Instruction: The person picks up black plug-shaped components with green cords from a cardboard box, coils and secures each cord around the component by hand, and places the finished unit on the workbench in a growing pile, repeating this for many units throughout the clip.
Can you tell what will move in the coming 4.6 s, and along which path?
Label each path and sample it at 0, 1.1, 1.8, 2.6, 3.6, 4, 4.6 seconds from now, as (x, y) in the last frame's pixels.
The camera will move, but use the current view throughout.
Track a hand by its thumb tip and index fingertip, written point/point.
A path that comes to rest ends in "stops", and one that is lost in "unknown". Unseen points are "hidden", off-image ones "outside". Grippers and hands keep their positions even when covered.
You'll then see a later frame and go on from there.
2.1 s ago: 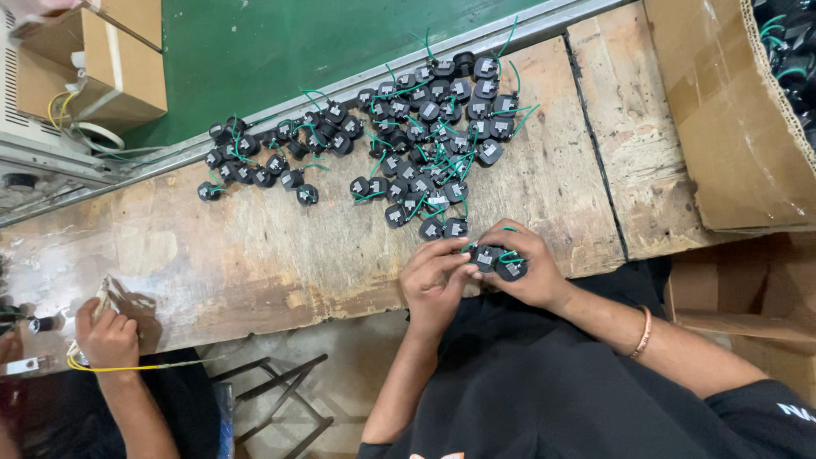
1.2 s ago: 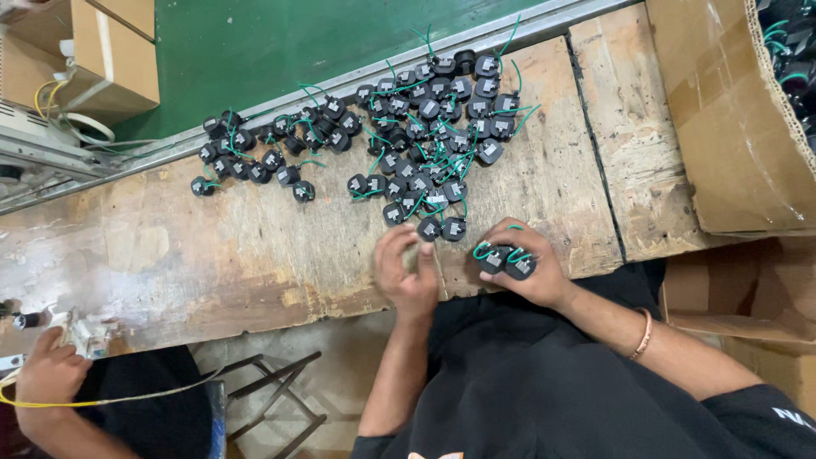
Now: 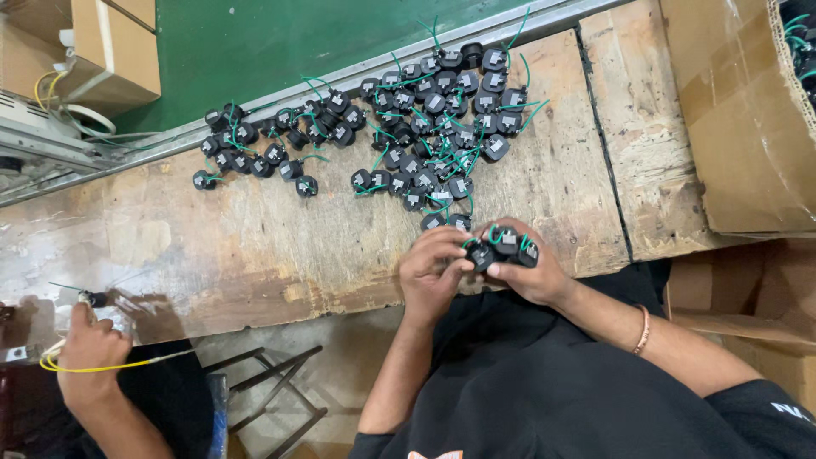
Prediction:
black component with green wire: (414, 199) (414, 199) (414, 199) (425, 256) (480, 253) stops
left hand: (471, 259)/(458, 252) (469, 238)/(465, 234) (446, 243)/(437, 242) (411, 247)/(408, 236) (484, 248)/(461, 249) (485, 251)/(465, 240) (481, 249)/(471, 246)
right hand: (494, 271)/(489, 235) (503, 258)/(497, 219) (504, 262)/(500, 225) (504, 258)/(482, 215) (475, 274)/(490, 206) stops

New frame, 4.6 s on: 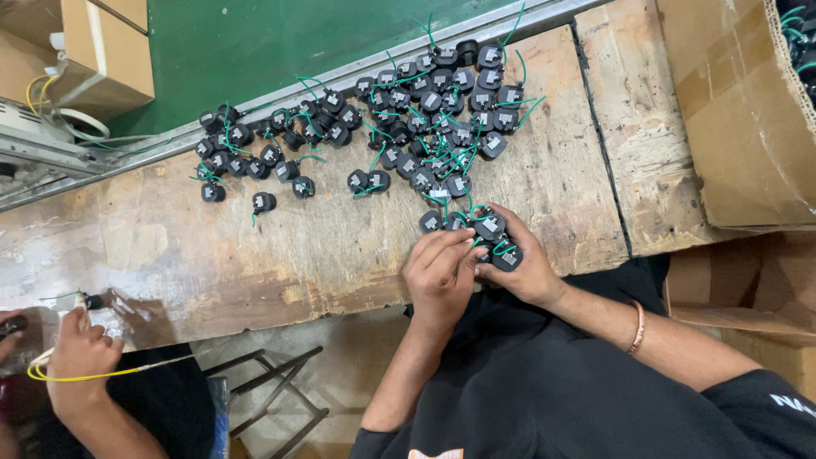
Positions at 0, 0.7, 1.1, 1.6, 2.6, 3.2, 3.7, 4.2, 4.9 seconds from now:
bunch of black components with green wires: (495, 242) (492, 241) (494, 240) (496, 232) (492, 242) (494, 242) (492, 244) (488, 244) (527, 227)
black component with green wire: (431, 221) (431, 221) (431, 223) (415, 237) (485, 263) (484, 258) (478, 257) (480, 260) hidden
black component with green wire: (423, 180) (423, 180) (423, 180) (423, 180) (423, 180) (423, 180) (423, 180) (423, 180) (382, 216)
left hand: (481, 247)/(470, 244) (452, 243)/(442, 236) (437, 230)/(430, 210) (429, 231)/(416, 225) (489, 244)/(478, 234) (485, 287)/(475, 261) (480, 254)/(462, 258) (427, 235)/(422, 225) (373, 210)/(374, 198)
right hand: (473, 271)/(486, 206) (472, 273)/(485, 206) (477, 271)/(491, 205) (488, 261)/(492, 198) (494, 277)/(471, 209) (495, 265)/(478, 207) (483, 277)/(479, 208) (490, 274)/(479, 209) (540, 243)/(532, 186)

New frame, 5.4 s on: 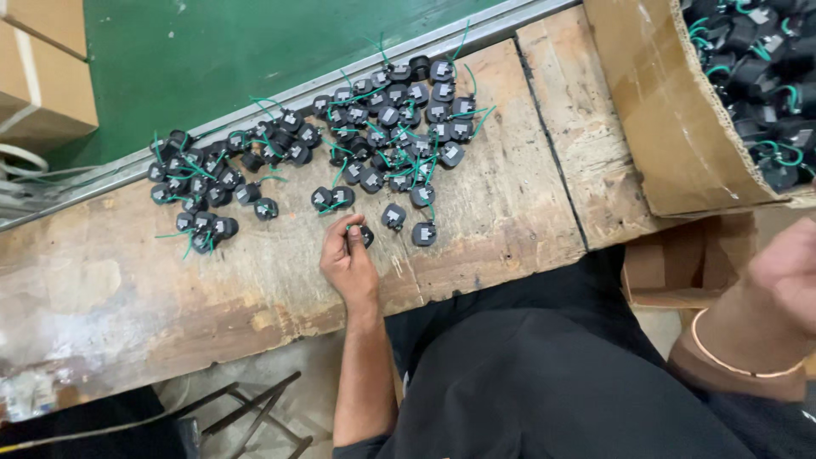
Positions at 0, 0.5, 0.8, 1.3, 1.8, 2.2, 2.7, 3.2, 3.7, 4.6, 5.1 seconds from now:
bunch of black components with green wires: (651, 159) outside hidden hidden hidden hidden hidden hidden hidden hidden hidden
black component with green wire: (362, 236) (357, 238) (355, 235) (460, 266) (463, 271) (466, 267) (477, 267) hidden hidden hidden hidden
black component with green wire: (394, 217) (394, 217) (394, 217) (394, 217) (394, 217) (389, 217) (457, 264) (460, 268) (482, 243) hidden hidden
black component with green wire: (423, 235) (423, 235) (423, 235) (423, 235) (423, 235) (423, 235) (423, 235) (423, 235) (422, 236) (453, 276) (473, 269)
left hand: (354, 226)/(358, 218) (351, 228)/(353, 220) (347, 235)/(346, 227) (447, 251)/(452, 241) (416, 253)/(405, 254) (385, 226)/(388, 215) (448, 252)/(442, 244) (436, 249)/(422, 250) (423, 239)/(415, 221) (453, 261)/(431, 259) (439, 227)/(431, 209)
right hand: (810, 243)/outside outside (768, 149)/(780, 128) (457, 282)/(442, 249) (456, 282)/(449, 264) (457, 276)/(441, 255) (457, 282)/(449, 253) (454, 284)/(449, 258) (464, 254)/(459, 240) (459, 292)/(448, 260) (465, 293)/(462, 264)

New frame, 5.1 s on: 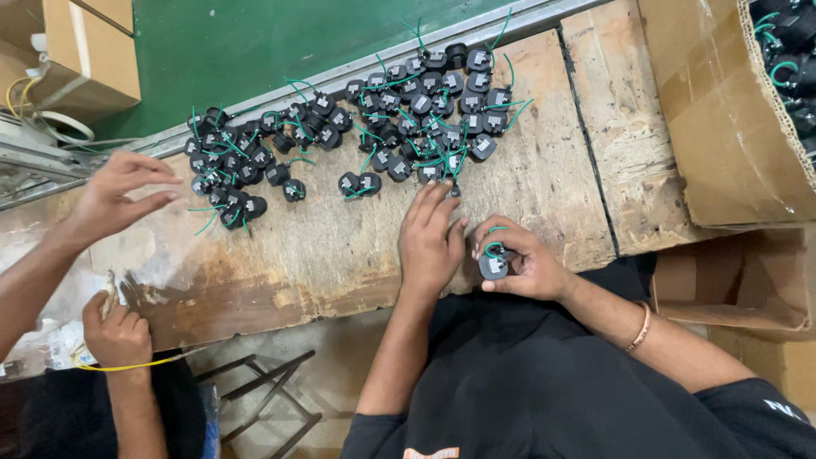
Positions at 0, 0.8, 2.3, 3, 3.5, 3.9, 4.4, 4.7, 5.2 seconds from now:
black component with green wire: (493, 265) (509, 258) hidden hidden hidden hidden hidden hidden hidden
black component with green wire: (450, 191) (457, 244) (506, 234) hidden hidden hidden hidden hidden hidden
black component with green wire: (349, 184) (349, 184) (349, 184) (349, 184) (349, 184) (354, 187) (458, 254) (471, 252) (471, 268)
left hand: (462, 220)/(455, 202) (454, 249)/(433, 213) (423, 208)/(408, 198) (433, 209)/(420, 200) (390, 207)/(356, 195) (374, 194)/(373, 181) (447, 237)/(447, 230) (461, 241)/(465, 233) (466, 259)/(457, 257)
right hand: (483, 288)/(483, 259) (473, 273)/(471, 239) (518, 254)/(497, 222) unknown

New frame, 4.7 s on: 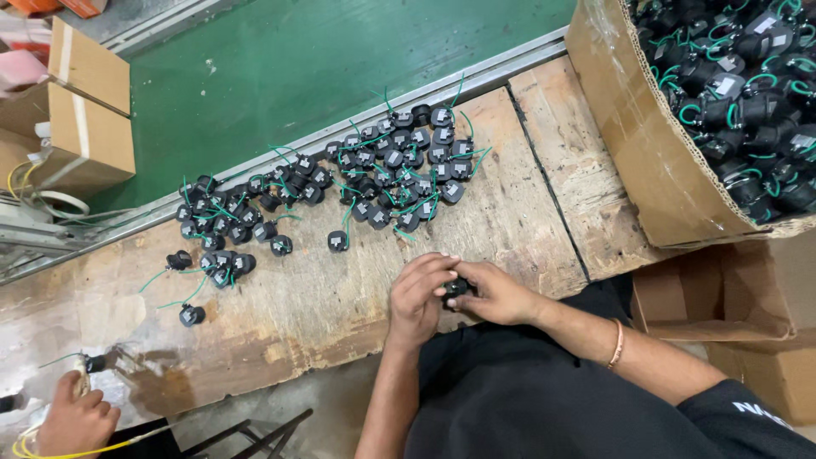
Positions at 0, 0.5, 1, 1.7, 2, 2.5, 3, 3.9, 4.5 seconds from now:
black component with green wire: (455, 289) (457, 306) (456, 308) hidden hidden hidden hidden hidden hidden
black component with green wire: (338, 241) (338, 241) (340, 242) (459, 301) (463, 301) (462, 299) (466, 303) hidden hidden
black component with green wire: (379, 218) (379, 218) (379, 218) (379, 218) (379, 218) (379, 218) (383, 227) (457, 296) (455, 304)
black component with green wire: (362, 210) (362, 210) (362, 210) (362, 210) (362, 210) (362, 210) (371, 215) (376, 225) (376, 225)
left hand: (446, 280)/(448, 272) (453, 298)/(444, 296) (340, 261)/(334, 236) (446, 282)/(453, 277) (441, 307)/(445, 290) (431, 273)/(415, 266) (384, 241)/(367, 227) (450, 285)/(448, 280) (457, 291)/(439, 285)
right hand: (452, 306)/(445, 285) (452, 325)/(446, 300) (452, 315)/(424, 296) (450, 321)/(438, 290) (449, 318)/(439, 297) (449, 310)/(447, 295) (451, 312)/(435, 308) (446, 312)/(439, 284) (446, 310)/(439, 289)

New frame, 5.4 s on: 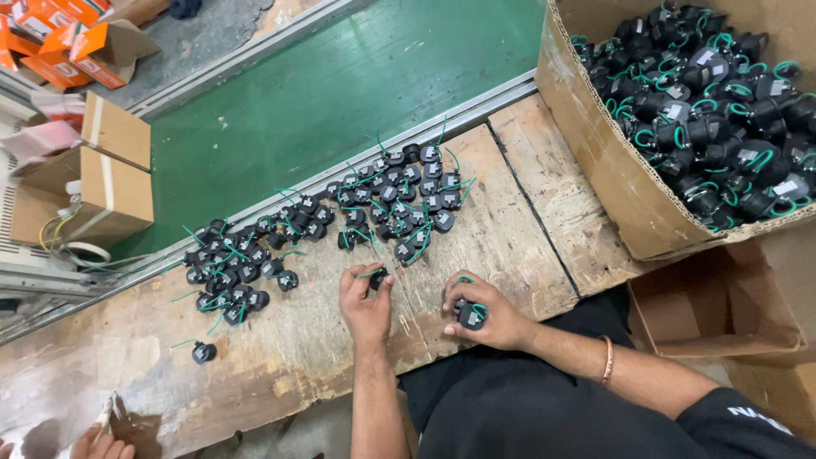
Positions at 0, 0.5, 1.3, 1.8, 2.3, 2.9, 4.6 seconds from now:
black component with green wire: (472, 315) (485, 316) (502, 298) (500, 297) (495, 284) (496, 285) hidden
black component with green wire: (377, 278) (461, 314) (479, 298) (477, 296) (472, 274) (475, 273) hidden
black component with green wire: (360, 235) (360, 235) (360, 235) (370, 240) (397, 287) (459, 298) hidden
black component with green wire: (345, 240) (345, 240) (342, 240) (359, 262) (340, 294) stops
left hand: (388, 279)/(376, 265) (454, 299)/(451, 291) (373, 255)/(350, 231) (383, 264)/(360, 246) (396, 277)/(394, 271) (450, 302)/(450, 289) (310, 327)/(272, 326)
right hand: (445, 333)/(453, 313) (460, 337)/(454, 305) (480, 322)/(467, 305) (480, 317)/(464, 302) (479, 300)/(458, 274) (473, 301)/(462, 272) unknown

